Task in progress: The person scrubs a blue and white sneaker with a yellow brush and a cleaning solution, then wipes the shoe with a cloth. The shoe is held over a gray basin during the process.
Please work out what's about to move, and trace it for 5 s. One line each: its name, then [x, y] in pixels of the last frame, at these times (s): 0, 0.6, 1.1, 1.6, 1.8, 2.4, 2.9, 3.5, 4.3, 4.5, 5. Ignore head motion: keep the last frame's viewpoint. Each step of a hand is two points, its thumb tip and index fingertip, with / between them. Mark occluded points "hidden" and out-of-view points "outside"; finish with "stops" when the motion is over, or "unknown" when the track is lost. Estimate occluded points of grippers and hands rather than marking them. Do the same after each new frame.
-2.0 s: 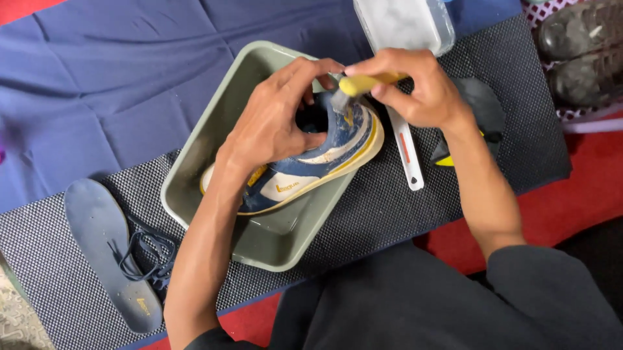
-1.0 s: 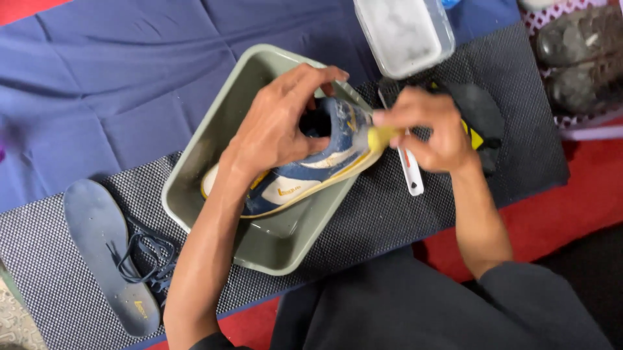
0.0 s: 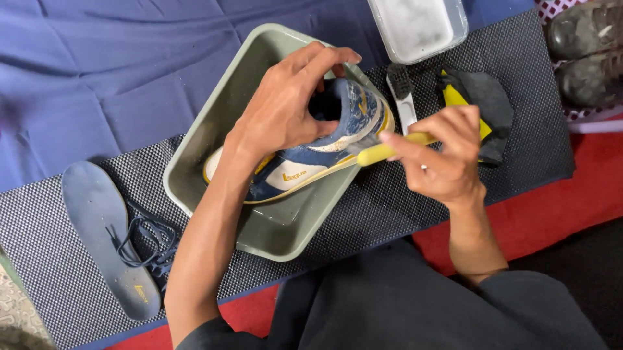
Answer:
yellow brush: [399, 146] [390, 150] [376, 166] [469, 79] [451, 37] [454, 47] [403, 89] [409, 96] [414, 103] [410, 109] [408, 109]
right hand: [397, 134]/[376, 137] [402, 133]/[376, 137] [386, 147]/[361, 156] [457, 83]/[456, 60] [455, 50]/[457, 15] [439, 53]/[441, 36] [395, 93]/[390, 68] [399, 100]/[395, 75] [405, 107]/[402, 81] [404, 108]/[402, 84] [406, 108]/[403, 92]

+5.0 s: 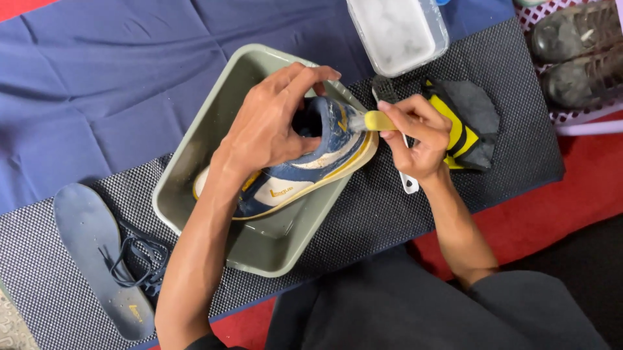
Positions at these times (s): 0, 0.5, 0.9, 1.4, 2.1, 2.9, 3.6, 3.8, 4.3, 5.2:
yellow brush: [391, 122] [391, 134] [390, 143] [388, 144] [388, 160] [369, 177] [357, 184] [352, 186] [354, 185] [402, 144]
right hand: [390, 121]/[385, 106] [390, 134]/[387, 119] [390, 138]/[388, 125] [392, 138]/[388, 128] [393, 151]/[383, 147] [369, 168]/[372, 165] [352, 175]/[349, 177] [351, 176]/[340, 180] [350, 176]/[335, 181] [406, 137]/[379, 139]

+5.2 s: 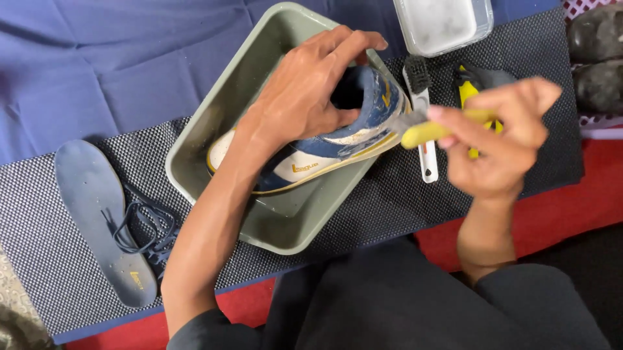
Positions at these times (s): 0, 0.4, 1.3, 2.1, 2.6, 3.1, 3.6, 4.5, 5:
yellow brush: [446, 125] [418, 107] [422, 79] [430, 103] [441, 100] [446, 83] [440, 94] [403, 140] [402, 145]
right hand: [449, 119]/[421, 118] [400, 96]/[376, 113] [422, 80]/[401, 69] [422, 88]/[406, 96] [419, 103]/[413, 98] [431, 84]/[414, 87] [410, 94]/[406, 100] [383, 126]/[374, 129] [389, 122]/[374, 129]

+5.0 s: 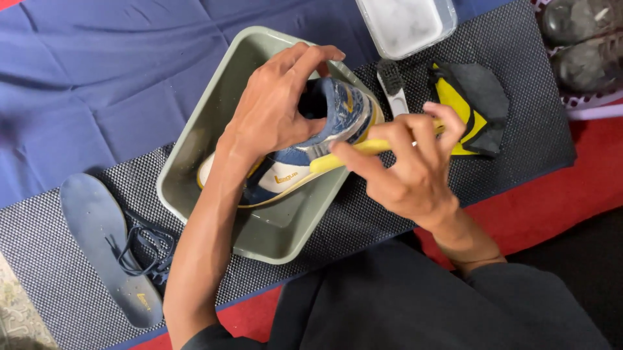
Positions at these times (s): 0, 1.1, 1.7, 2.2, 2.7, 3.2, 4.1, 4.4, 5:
yellow brush: [368, 148] [393, 149] [405, 105] [398, 116] [398, 90] [386, 79] [392, 104] [401, 99] [411, 117]
right hand: [353, 127]/[340, 136] [399, 139]/[361, 144] [412, 100]/[391, 92] [401, 109]/[383, 93] [400, 94]/[381, 75] [382, 84]/[367, 62] [389, 102]/[369, 92] [401, 110]/[388, 95] [409, 118]/[396, 102]

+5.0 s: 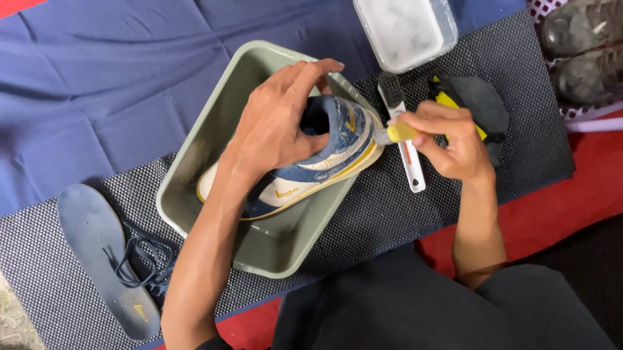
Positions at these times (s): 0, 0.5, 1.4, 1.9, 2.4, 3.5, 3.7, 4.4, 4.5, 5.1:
blue and white sneaker: [298, 168] [299, 165] [302, 167] [295, 168] [288, 165] [288, 158] [287, 153] [292, 148] stops
yellow brush: [412, 131] [415, 117] [379, 184] [432, 47] [443, 47] [451, 55] [449, 50] [440, 66] [440, 75] [338, 159]
left hand: [314, 135]/[338, 70] [315, 136]/[339, 72] [320, 124]/[336, 67] [288, 165]/[294, 154] [286, 152]/[283, 158] [258, 144]/[276, 139] [239, 152]/[275, 137] [247, 159]/[275, 125] [248, 158]/[275, 124] [250, 157]/[281, 130]
right hand: [410, 132]/[397, 116] [414, 131]/[403, 115] [397, 171]/[367, 164] [434, 54]/[431, 37] [443, 50]/[445, 34] [457, 60]/[458, 37] [457, 58]/[458, 36] [436, 71]/[441, 58] [430, 78]/[434, 62] [333, 145]/[320, 149]

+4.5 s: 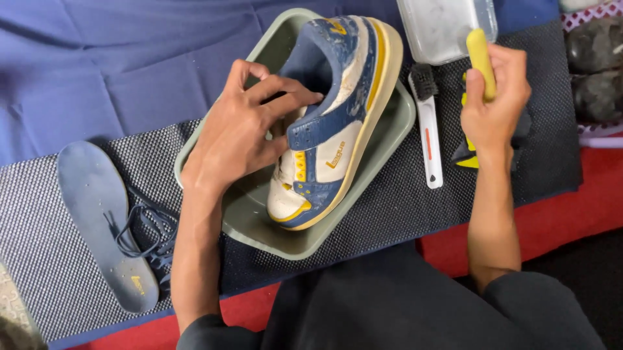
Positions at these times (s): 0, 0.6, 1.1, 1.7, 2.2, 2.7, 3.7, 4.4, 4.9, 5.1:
yellow brush: [482, 68] [378, 139] [376, 132] [362, 152] [358, 150] [371, 139] [395, 115] [375, 137] [371, 138] [364, 143]
right hand: [471, 70]/[478, 54] [373, 124]/[363, 126] [370, 121]/[360, 123] [351, 139]/[342, 142] [347, 139]/[339, 146] [364, 126]/[355, 130] [397, 112]/[377, 114] [359, 133]/[340, 140] [369, 128]/[343, 136] [346, 137]/[329, 141]

